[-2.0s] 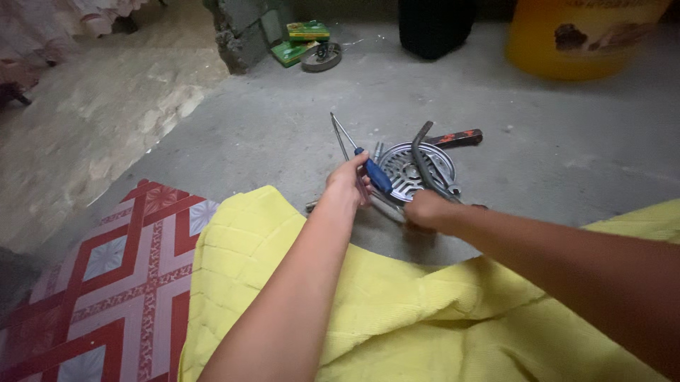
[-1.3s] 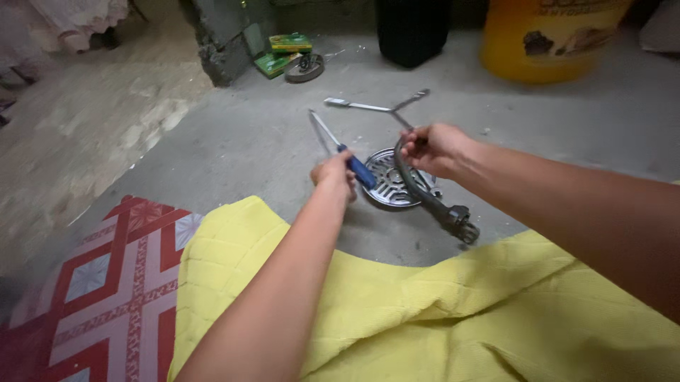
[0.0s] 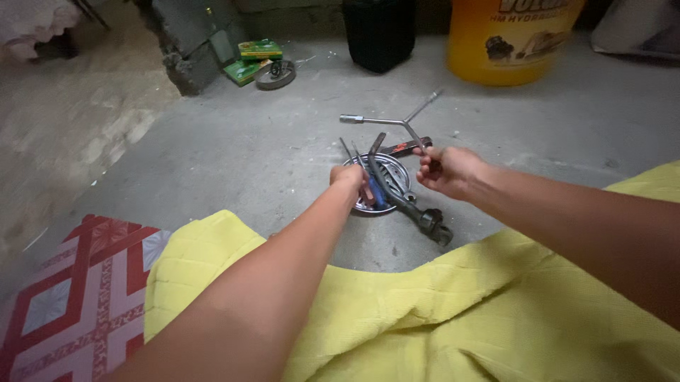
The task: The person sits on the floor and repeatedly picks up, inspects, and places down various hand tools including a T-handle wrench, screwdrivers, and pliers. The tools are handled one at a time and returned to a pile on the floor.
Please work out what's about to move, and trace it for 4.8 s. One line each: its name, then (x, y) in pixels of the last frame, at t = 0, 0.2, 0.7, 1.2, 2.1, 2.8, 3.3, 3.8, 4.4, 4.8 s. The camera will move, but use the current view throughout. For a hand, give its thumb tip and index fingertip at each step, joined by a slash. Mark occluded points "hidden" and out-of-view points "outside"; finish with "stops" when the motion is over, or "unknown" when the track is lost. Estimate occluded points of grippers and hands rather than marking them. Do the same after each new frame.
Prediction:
Y-shaped socket wrench: (405, 123) (386, 125) (377, 155) (361, 171) (340, 187) (350, 182) (337, 188) stops
left hand: (363, 176)/(367, 181) (328, 163)/(315, 162) (357, 183)/(355, 182) (341, 201)/(340, 196) (314, 198)/(314, 196) (322, 186)/(328, 188) (381, 184)/(363, 174) (383, 204)/(367, 191) (372, 215)/(363, 208) (367, 213)/(355, 211)
right hand: (430, 149)/(415, 155) (429, 141)/(413, 148) (433, 142)/(418, 159) (414, 160)/(408, 173) (399, 195)/(399, 193) (411, 196)/(413, 190) (409, 187)/(408, 192) (407, 194)/(399, 192) (399, 203)/(396, 200) (408, 186)/(403, 178)

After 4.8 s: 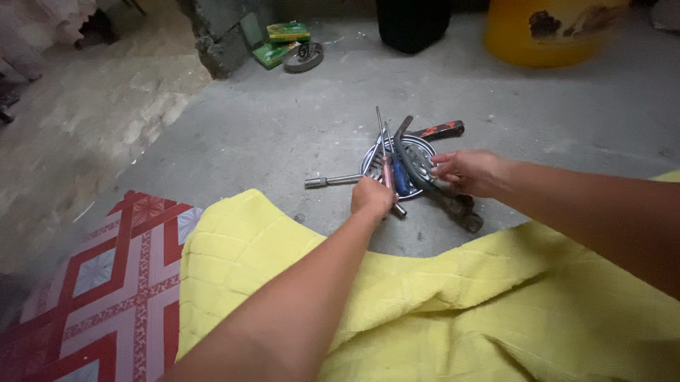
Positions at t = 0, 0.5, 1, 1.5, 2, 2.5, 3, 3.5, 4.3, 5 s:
blue-handled screwdriver: (395, 159) (395, 159) (395, 159) (395, 159) (395, 159) (395, 159) hidden hidden (413, 140) (444, 131)
red-handled screwdriver: (386, 158) (386, 158) (386, 158) (386, 158) (386, 158) (386, 158) (393, 149) (394, 148) (404, 146) (368, 156)
small silver open-end wrench: (423, 166) (416, 148) stops
left hand: (393, 198)/(380, 195) (396, 197)/(387, 199) (397, 200)/(390, 199) (398, 201)/(382, 194) (386, 169)/(381, 171) (403, 170)/(385, 157) (404, 171)/(379, 164) (407, 166)/(396, 165) (427, 150)/(424, 145) (373, 142)/(376, 152)
right hand: (437, 171)/(432, 163) (431, 157)/(425, 149) (431, 163)/(420, 155) (441, 199)/(433, 184) (441, 201)/(439, 186) (446, 200)/(442, 189) (444, 195)/(438, 181) (455, 181)/(448, 169) (434, 147)/(427, 167) (456, 151)/(454, 151)

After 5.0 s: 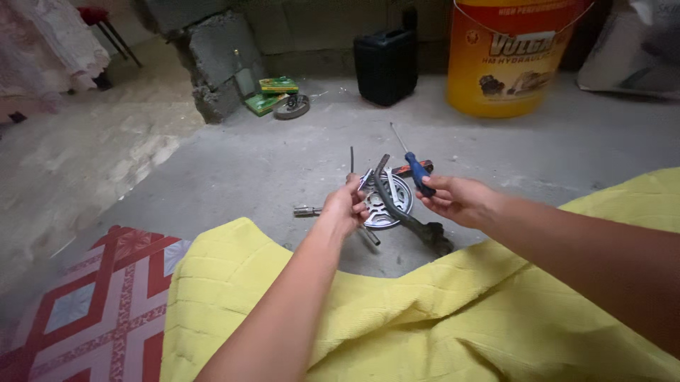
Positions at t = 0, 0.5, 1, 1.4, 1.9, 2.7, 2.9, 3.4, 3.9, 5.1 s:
Y-shaped socket wrench: (344, 210) (344, 210) (344, 210) (344, 210) (344, 210) (344, 210) (344, 210) (344, 210) (346, 210) (307, 196)
blue-handled screwdriver: (412, 161) (411, 160) (438, 173) (439, 182) stops
red-handled screwdriver: (353, 183) (356, 182) (389, 185) (390, 190) (385, 192) (434, 195) (435, 191) stops
left hand: (356, 176)/(358, 185) (354, 183)/(362, 186) (391, 189)/(395, 191) (390, 195)/(397, 198) (387, 197)/(393, 202) (436, 197)/(434, 200) (439, 198)/(435, 201) (418, 193)/(411, 193) (364, 213)/(357, 217) (313, 196)/(312, 200)
right hand: (425, 182)/(424, 183) (427, 179)/(424, 183) (443, 191)/(445, 194) (449, 204)/(461, 206) (446, 214)/(466, 211) (473, 191)/(478, 198) (474, 192)/(478, 197) (463, 191)/(467, 197) (434, 195)/(431, 196) (420, 234)/(431, 220)

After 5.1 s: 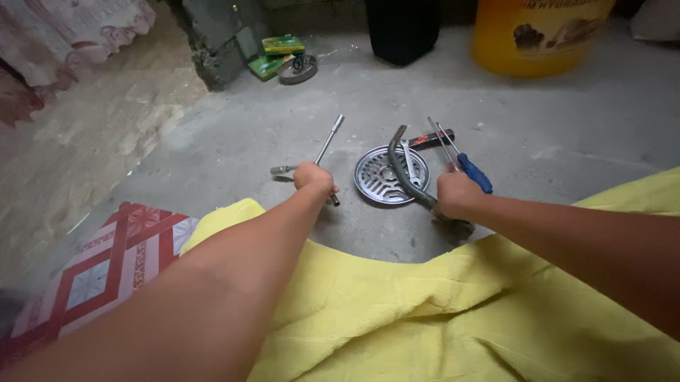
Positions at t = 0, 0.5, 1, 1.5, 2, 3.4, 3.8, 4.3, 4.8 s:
Y-shaped socket wrench: (313, 170) (327, 183) stops
bent dark metal kick-start lever: (411, 189) (416, 190) (440, 171) (448, 169) (441, 163) (443, 171) (446, 172) (447, 173) (442, 168)
left hand: (320, 170)/(319, 175) (340, 185)/(342, 190) (344, 171)/(340, 175) (403, 163)/(399, 166) (452, 163)/(445, 171) (445, 181)/(442, 185) (441, 179)/(443, 184) (414, 180)/(409, 176) (407, 179)/(400, 175)
right hand: (435, 212)/(447, 196) (437, 208)/(447, 201) (451, 189)/(463, 190) (464, 188)/(479, 185) (444, 178)/(465, 182) (445, 203)/(455, 192) (444, 203)/(454, 195) (443, 207)/(459, 193) (457, 201)/(467, 196)

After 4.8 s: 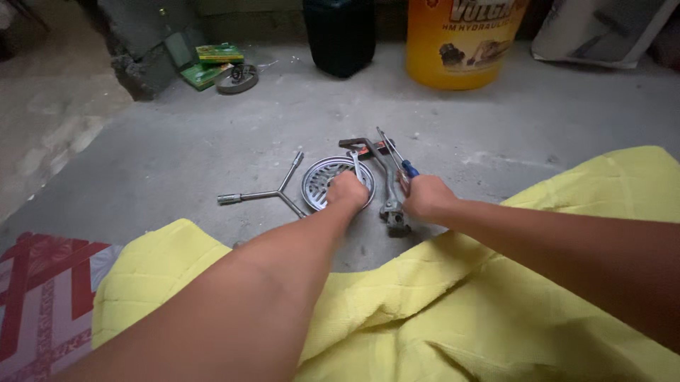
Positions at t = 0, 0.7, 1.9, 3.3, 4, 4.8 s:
small silver open-end wrench: (358, 170) (396, 160) (404, 158) (398, 155) stops
left hand: (360, 188)/(354, 185) (403, 168)/(403, 172) (399, 178)/(389, 176) (344, 187)/(347, 180) (301, 209)/(291, 212) (289, 193)/(296, 203)
right hand: (408, 208)/(417, 202) (407, 166)/(410, 175) (416, 167)/(415, 169) (408, 164)/(408, 173) (381, 189)/(387, 193) (393, 189)/(395, 194)

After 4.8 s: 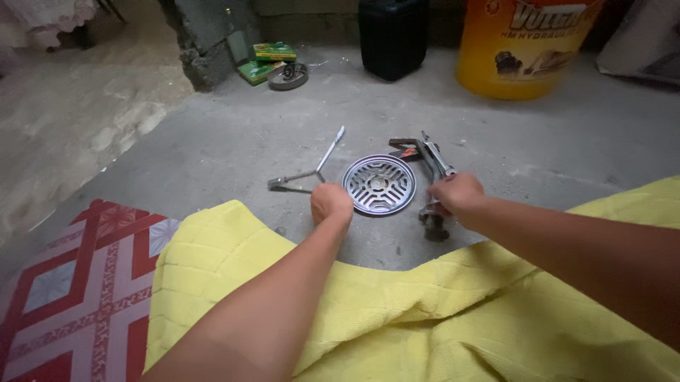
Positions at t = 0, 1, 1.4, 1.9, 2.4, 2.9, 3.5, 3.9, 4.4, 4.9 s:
Y-shaped socket wrench: (318, 172) (388, 168) (390, 172) (394, 177) (387, 177) (349, 133) (393, 145) (393, 131) (409, 127) (390, 139)
left hand: (327, 185)/(333, 195) (366, 186)/(356, 190) (362, 190)/(356, 190) (367, 188)/(360, 185) (363, 192)/(355, 189) (348, 168)/(344, 174) (380, 168)/(374, 153) (362, 167)/(361, 142) (367, 175)/(378, 175) (342, 174)/(349, 168)
right hand: (431, 190)/(433, 195) (464, 182)/(453, 185) (453, 201)/(447, 186) (441, 207)/(440, 204) (439, 197)/(437, 194) (419, 169)/(418, 170) (427, 132)/(421, 133) (428, 137)/(424, 129) (442, 143)/(439, 123) (452, 161)/(443, 164)

